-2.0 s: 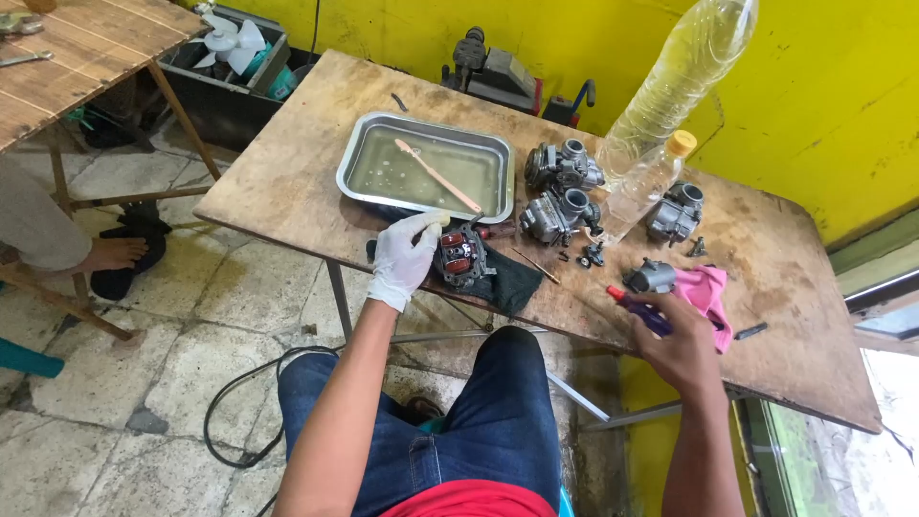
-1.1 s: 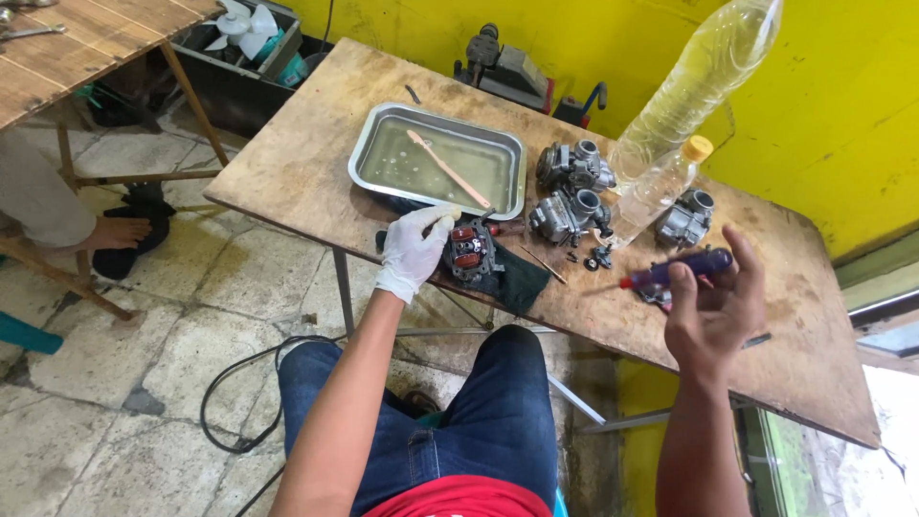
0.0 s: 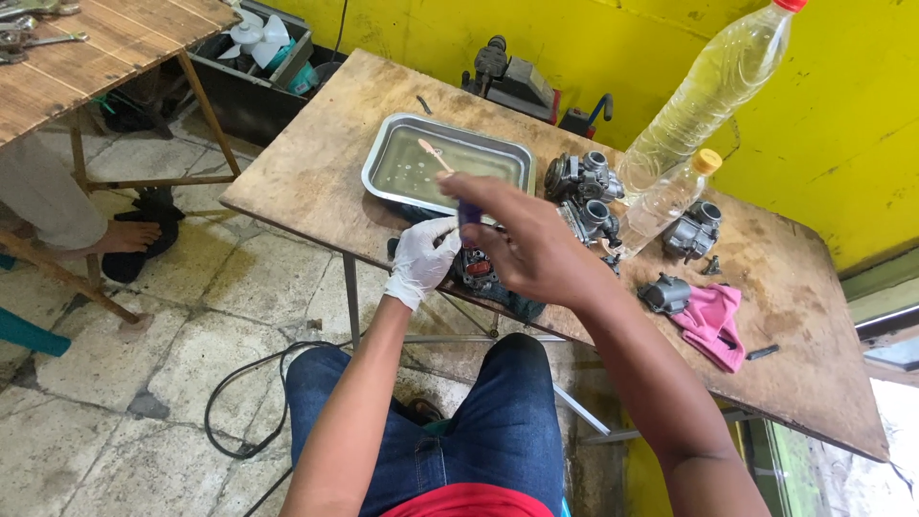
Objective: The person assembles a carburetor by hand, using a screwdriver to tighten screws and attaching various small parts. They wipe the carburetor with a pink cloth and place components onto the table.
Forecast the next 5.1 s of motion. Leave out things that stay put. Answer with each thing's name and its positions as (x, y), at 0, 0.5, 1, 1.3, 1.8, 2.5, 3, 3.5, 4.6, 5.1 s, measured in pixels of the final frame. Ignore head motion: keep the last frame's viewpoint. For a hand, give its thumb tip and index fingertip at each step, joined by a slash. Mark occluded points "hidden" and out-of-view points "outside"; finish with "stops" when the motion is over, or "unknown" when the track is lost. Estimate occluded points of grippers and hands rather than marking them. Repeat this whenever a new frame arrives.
purple and red screwdriver: (470, 220) (454, 226) (458, 221) (455, 217) (455, 221) (433, 218) (449, 205) (450, 204) (530, 173) (539, 172)
carburetor body with orange floats: (481, 270) (477, 277) (478, 278) (477, 277) (472, 262) (478, 280) (480, 275) (484, 279) (494, 255) (496, 255)
left hand: (462, 232)/(470, 223) (456, 238)/(462, 231) (421, 284)/(425, 280) (416, 297)/(419, 293) (415, 302)/(417, 301) (458, 237)/(456, 242) (457, 236)/(455, 242) (471, 252)/(467, 247) (507, 294)/(509, 241) (505, 290)/(509, 238)
right hand: (461, 225)/(431, 177) (425, 238)/(410, 206) (432, 227)/(419, 193) (432, 228)/(413, 181) (437, 230)/(409, 182) (422, 229)/(388, 193) (434, 218)/(409, 165) (439, 215)/(411, 169) (522, 182)/(525, 131) (536, 177)/(547, 119)

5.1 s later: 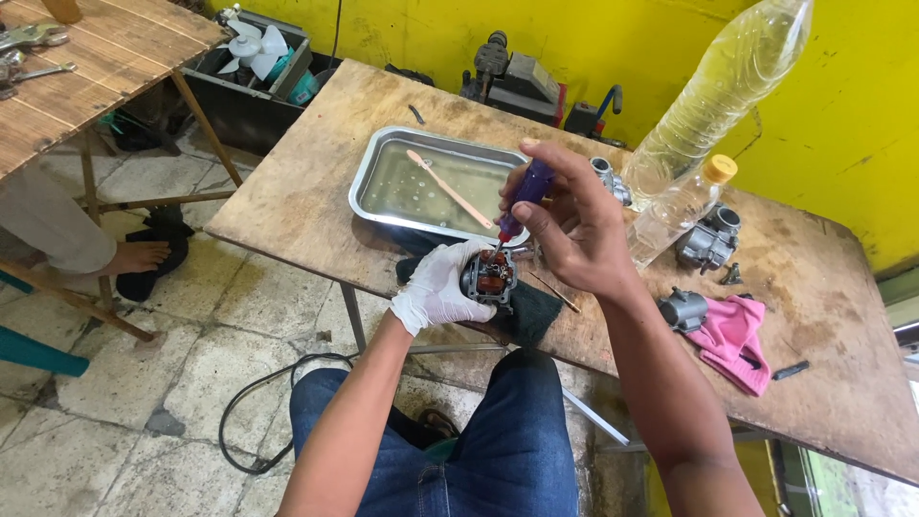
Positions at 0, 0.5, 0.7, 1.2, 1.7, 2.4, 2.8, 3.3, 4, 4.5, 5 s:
purple and red screwdriver: (524, 200) (523, 199) (524, 196) (518, 199) (510, 212) (476, 236) (476, 241) (480, 242) (480, 246) (496, 227) (516, 219)
right hand: (523, 204)/(529, 142) (522, 201)/(530, 138) (523, 198)/(533, 134) (515, 200)/(524, 138) (502, 211)/(499, 171) (446, 154)/(477, 195) (452, 150)/(480, 190) (458, 150)/(484, 192) (455, 156)/(479, 201) (482, 140)/(479, 200) (486, 173)/(482, 214)

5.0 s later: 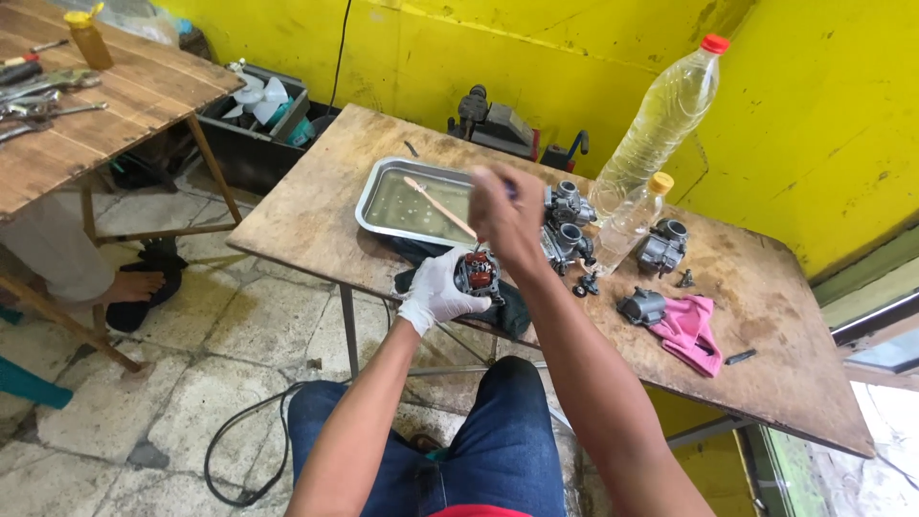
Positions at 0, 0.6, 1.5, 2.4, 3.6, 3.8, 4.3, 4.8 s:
purple and red screwdriver: (503, 198) (627, 307) (592, 322) (590, 314) (608, 329) stops
pink cloth: (691, 332) (691, 332) (691, 332) (691, 332) (715, 316) (751, 318) (480, 251) (475, 255)
right hand: (478, 174)/(475, 206) (632, 308)/(647, 304) (610, 349)/(613, 335) (589, 328)/(593, 310) (734, 327)/(742, 322) (787, 324)/(799, 331) (490, 258)/(472, 264) (485, 265)/(475, 262)

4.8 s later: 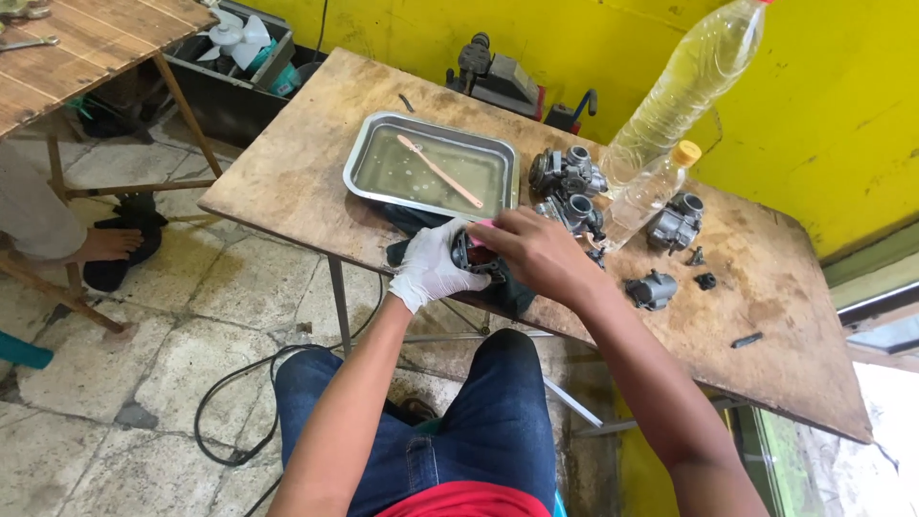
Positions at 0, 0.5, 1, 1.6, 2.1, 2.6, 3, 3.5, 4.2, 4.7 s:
pink cloth: (481, 236) (478, 253) (727, 258) (726, 311) (725, 331) stops
gray metal float bowl cover: (652, 290) (652, 290) (652, 290) (652, 290) (660, 285) (531, 253) (484, 247) (484, 248) (517, 208) (486, 241)
left hand: (493, 282)/(483, 240) (497, 282)/(486, 248) (490, 282)/(483, 236) (494, 284)/(484, 236) (499, 290)/(487, 227) (497, 293)/(485, 220) (501, 293)/(490, 229) (500, 293)/(489, 236) (501, 293)/(487, 223) (504, 296)/(493, 237)
right hand: (487, 241)/(476, 238) (469, 245)/(472, 246) (704, 255)/(704, 248) (704, 305)/(728, 288) (646, 296)/(664, 265) (536, 281)/(549, 228) (490, 264)/(481, 221) (487, 265)/(474, 223) (546, 198)/(519, 187) (492, 262)/(489, 215)

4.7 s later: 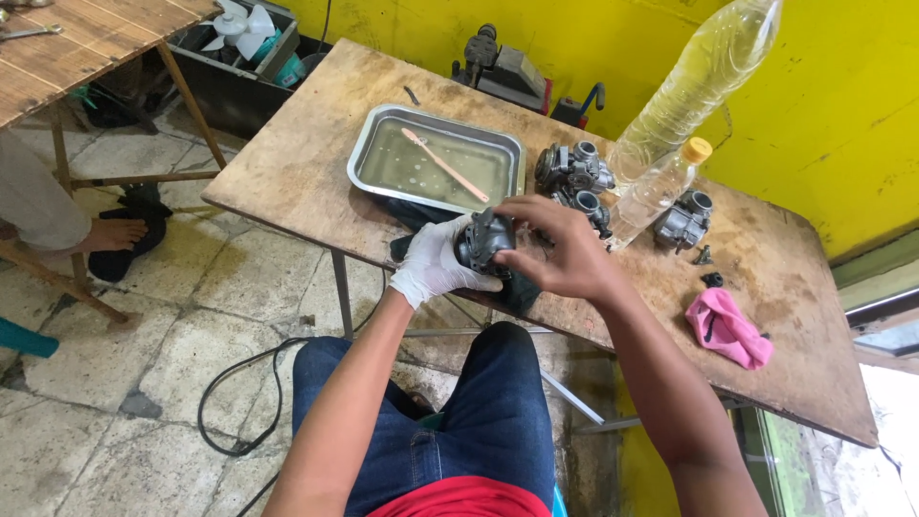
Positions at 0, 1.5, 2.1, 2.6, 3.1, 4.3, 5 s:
right hand: (496, 258)/(493, 211) (492, 262)/(480, 231) (558, 251)/(554, 220) (631, 271)/(628, 254) (558, 274)/(566, 263) (571, 277)/(573, 270) (590, 277)/(584, 261)

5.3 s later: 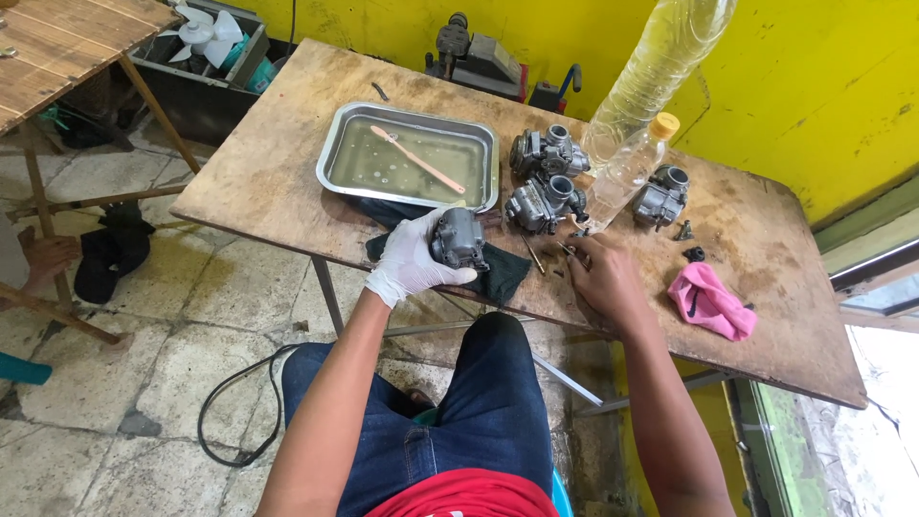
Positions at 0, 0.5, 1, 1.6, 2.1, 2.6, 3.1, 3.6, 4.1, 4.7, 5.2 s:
small metal screw: (557, 273) (558, 261) (481, 252) (468, 256) (473, 255) hidden hidden hidden hidden hidden hidden
left hand: (474, 280)/(468, 220) (476, 280)/(468, 221) (480, 283)/(470, 222) (479, 279)/(468, 221) (481, 281)/(467, 223) (479, 281)/(469, 218) (476, 284)/(463, 211) (479, 281)/(462, 211) (483, 278)/(466, 220) (485, 284)/(466, 200) (483, 278)/(468, 208)
right hand: (570, 264)/(562, 247) (562, 265)/(559, 259) (483, 256)/(478, 254) (475, 260)/(467, 261) (474, 259)/(473, 262) (501, 220)/(497, 219) (448, 182)/(441, 181) (488, 225)/(485, 220) (478, 251)/(481, 250) (474, 258)/(483, 258) (475, 266)/(481, 259)

